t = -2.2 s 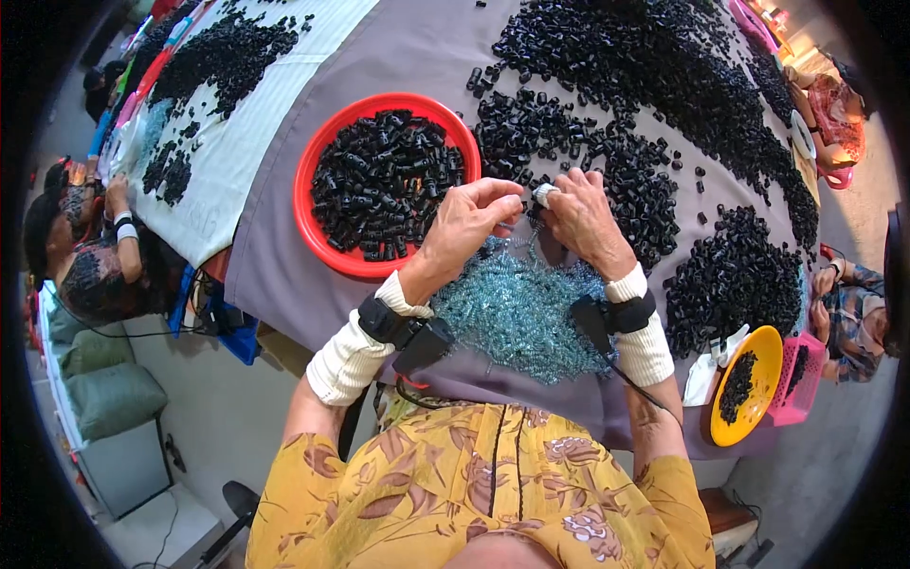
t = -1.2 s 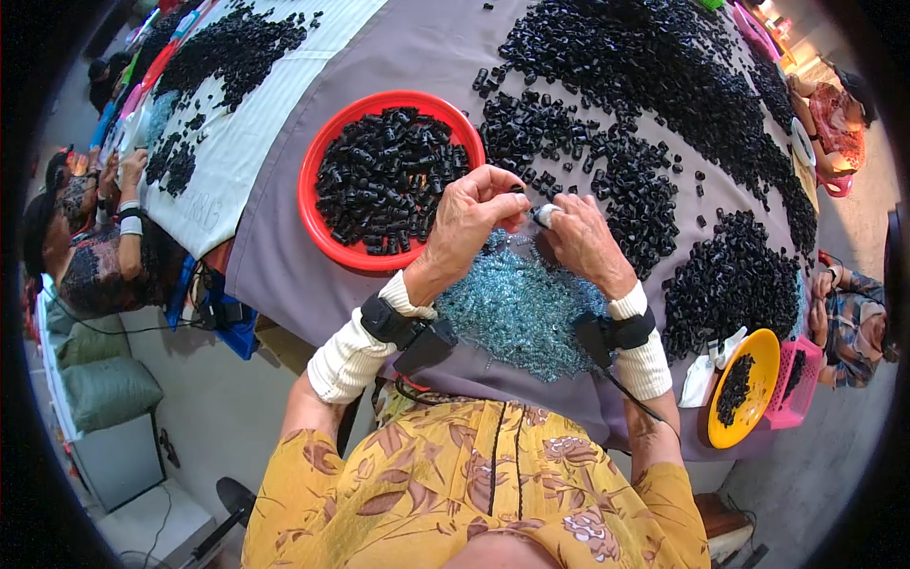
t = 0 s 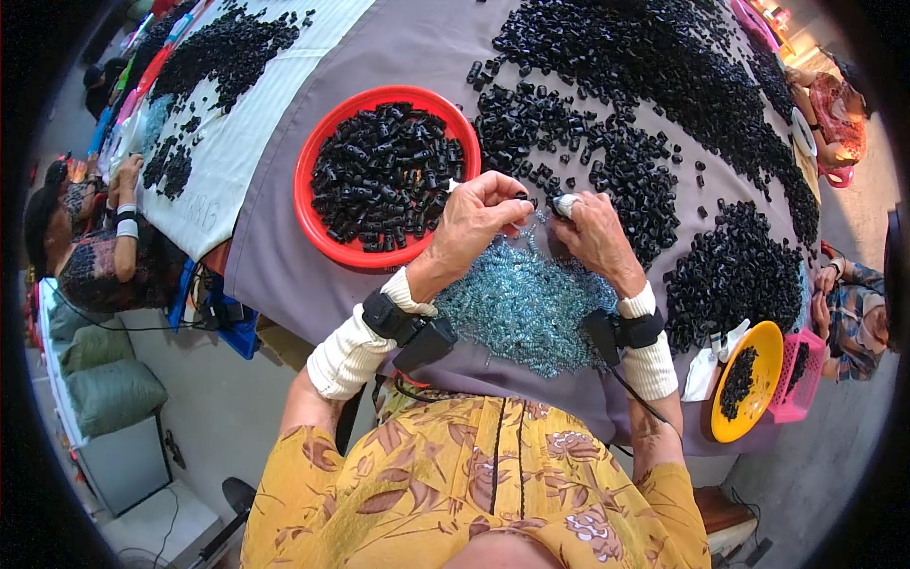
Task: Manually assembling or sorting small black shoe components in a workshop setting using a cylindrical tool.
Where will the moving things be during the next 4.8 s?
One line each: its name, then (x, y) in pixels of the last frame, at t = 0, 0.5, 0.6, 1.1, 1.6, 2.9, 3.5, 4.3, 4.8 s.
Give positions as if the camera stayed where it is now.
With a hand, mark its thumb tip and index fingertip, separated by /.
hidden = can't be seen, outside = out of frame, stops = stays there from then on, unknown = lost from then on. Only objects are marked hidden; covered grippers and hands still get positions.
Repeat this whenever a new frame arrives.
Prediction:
small black plastic cap: (522, 196) (530, 203) (541, 210) (547, 207) (544, 202) (544, 199) (543, 200) (537, 211) (556, 205)
left hand: (524, 204)/(522, 194) (533, 212)/(532, 201) (543, 220)/(542, 207) (550, 220)/(549, 207) (548, 212)/(548, 199) (550, 211)/(547, 197) (548, 210)/(545, 196) (540, 226)/(539, 209) (554, 216)/(557, 195)
right hand: (553, 224)/(564, 220) (555, 230)/(567, 225) (557, 231)/(563, 222) (560, 219)/(562, 219) (558, 226)/(559, 217) (559, 216)/(563, 214) (562, 207)/(561, 215) (563, 223)/(568, 211) (569, 212)/(585, 209)

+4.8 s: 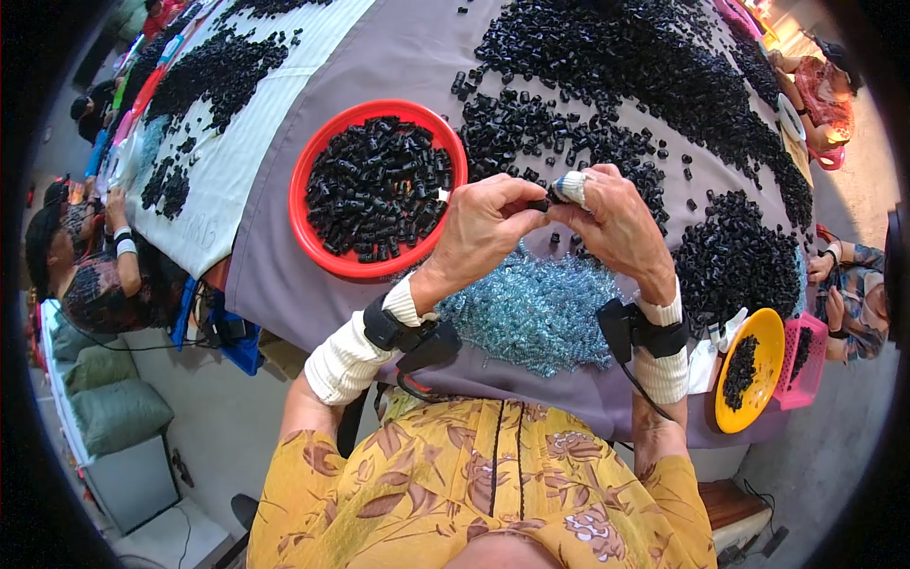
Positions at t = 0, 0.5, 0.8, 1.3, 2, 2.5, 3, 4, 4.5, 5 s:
small black plastic cap: (540, 205) (549, 205) (542, 196) (534, 192) (558, 195) (559, 193) (563, 194) (563, 194) (563, 198) (558, 202)
left hand: (540, 216)/(541, 195) (547, 215)/(551, 194) (545, 210)/(548, 189) (532, 207)/(537, 188) (561, 208)/(566, 187) (562, 206)/(567, 186) (559, 206)/(567, 188) (556, 206)/(566, 188) (551, 210)/(562, 194) (547, 214)/(558, 198)
right hand: (554, 211)/(570, 207) (560, 211)/(578, 203) (565, 210)/(582, 205) (561, 213)/(568, 205) (565, 198)/(574, 185) (570, 201)/(583, 188) (576, 198)/(592, 189) (576, 206)/(585, 201) (578, 214)/(579, 199) (575, 218)/(579, 208)

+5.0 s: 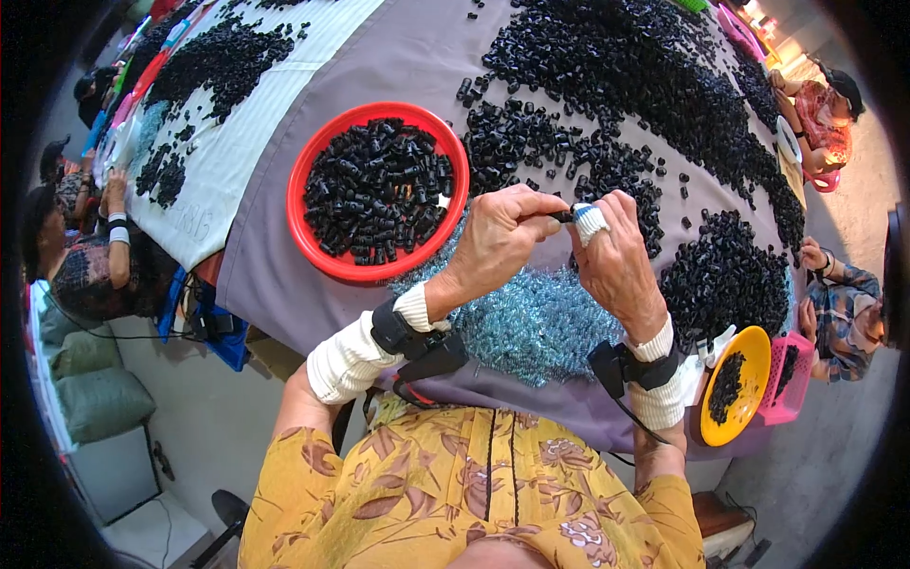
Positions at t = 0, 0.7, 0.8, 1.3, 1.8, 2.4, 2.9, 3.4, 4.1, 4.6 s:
left hand: (549, 228)/(560, 212) (551, 225)/(562, 211) (551, 221)/(563, 206) (553, 232)/(563, 220) (546, 211)/(551, 200) (553, 207)/(561, 214) (555, 211)/(563, 225) (545, 193)/(558, 215) (364, 162)/(388, 179) (447, 173)/(461, 183)
right hand: (576, 233)/(580, 224) (573, 237)/(578, 227) (573, 235)/(578, 225) (571, 237)/(575, 229) (556, 229)/(583, 207) (546, 223)/(577, 213) (544, 235)/(573, 226) (550, 224)/(583, 225) (595, 272)/(599, 253) (570, 232)/(577, 224)

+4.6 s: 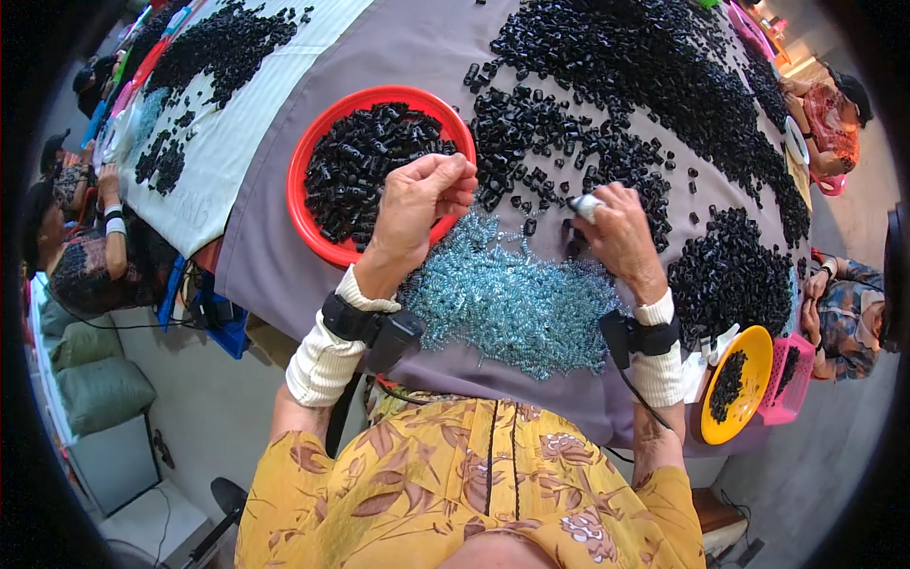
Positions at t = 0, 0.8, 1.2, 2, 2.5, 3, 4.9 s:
small black plastic cap: hidden (562, 214) (518, 189) (545, 208) (551, 215) hidden (566, 194)
left hand: (454, 159)/(468, 170) (544, 202)/(547, 208) (515, 192)/(522, 176) (542, 218)/(549, 199) (547, 225)/(554, 208) (540, 208)/(549, 194) (562, 201)/(565, 188)
right hand: (577, 223)/(585, 215) (561, 227)/(576, 213) (561, 213)/(570, 207) (563, 217)/(567, 205) (562, 218)/(569, 203) (548, 191)/(555, 177) (585, 205)/(604, 203)

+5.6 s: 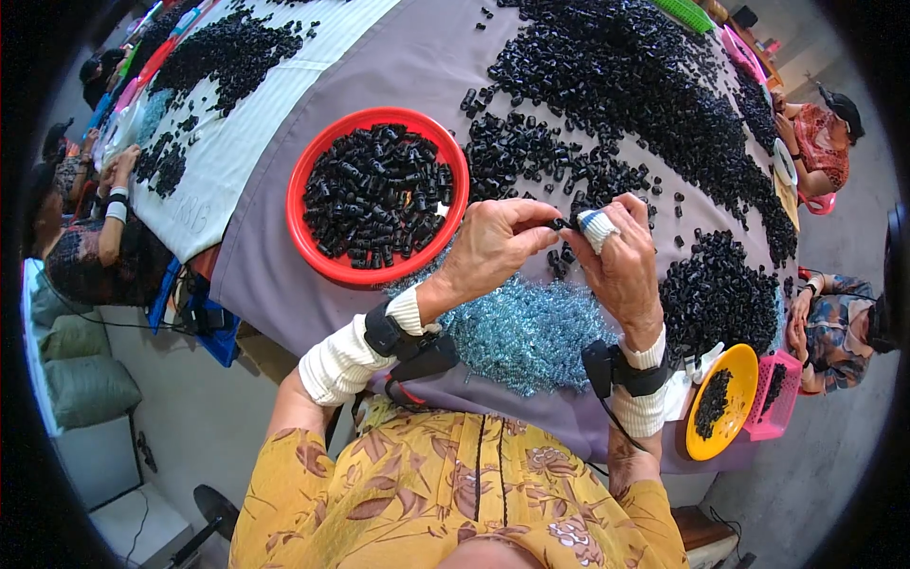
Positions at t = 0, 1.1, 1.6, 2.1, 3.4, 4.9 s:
left hand: (549, 234)/(554, 215) (550, 235)/(555, 215) (545, 234)/(553, 218) (543, 237)/(554, 222) (549, 231)/(555, 238) (364, 167)/(391, 184)
right hand: (564, 232)/(582, 231) (572, 236)/(577, 221) (569, 240)/(572, 222) (565, 251)/(571, 237) (540, 251)/(570, 240) (561, 241)/(574, 238)

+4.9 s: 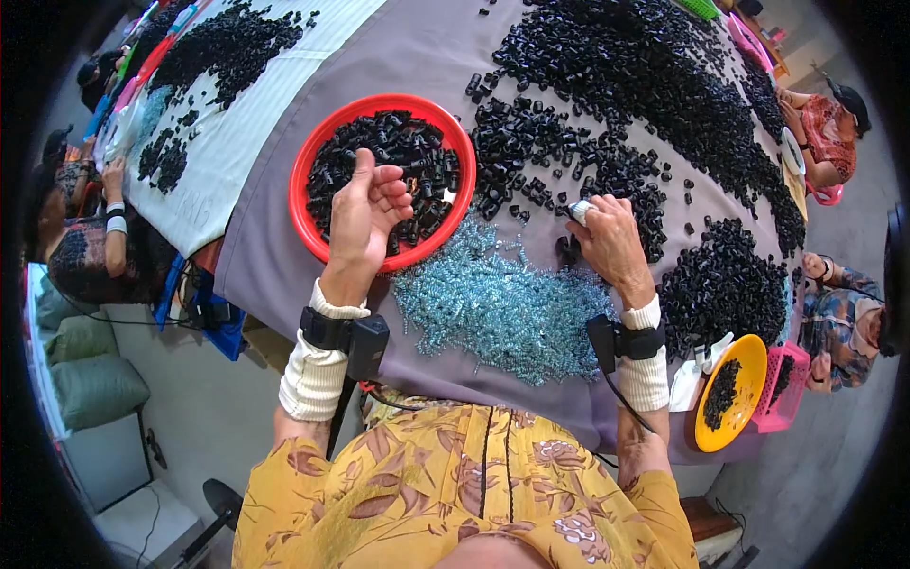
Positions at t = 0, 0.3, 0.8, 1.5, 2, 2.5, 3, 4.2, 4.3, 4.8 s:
small black plastic cap: hidden hidden (559, 208) (506, 188) (508, 189) (541, 197) (550, 216) (540, 200) (525, 186) (523, 188)
left hand: (367, 154)/(395, 171) (452, 170)/(465, 180) (548, 218)/(550, 209) (497, 189)/(503, 178) (495, 187)/(507, 176) (523, 195)/(535, 182) (545, 222)/(554, 203) (538, 210)/(541, 193) (525, 196)/(526, 180) (521, 196)/(521, 182)
right hand: (569, 227)/(583, 224) (564, 243)/(576, 237) (559, 220)/(567, 212) (532, 218)/(539, 212) (535, 224)/(541, 223) (556, 214)/(558, 201) (563, 217)/(563, 207) (552, 205)/(560, 200) (549, 200)/(558, 194) (541, 216)/(552, 213)

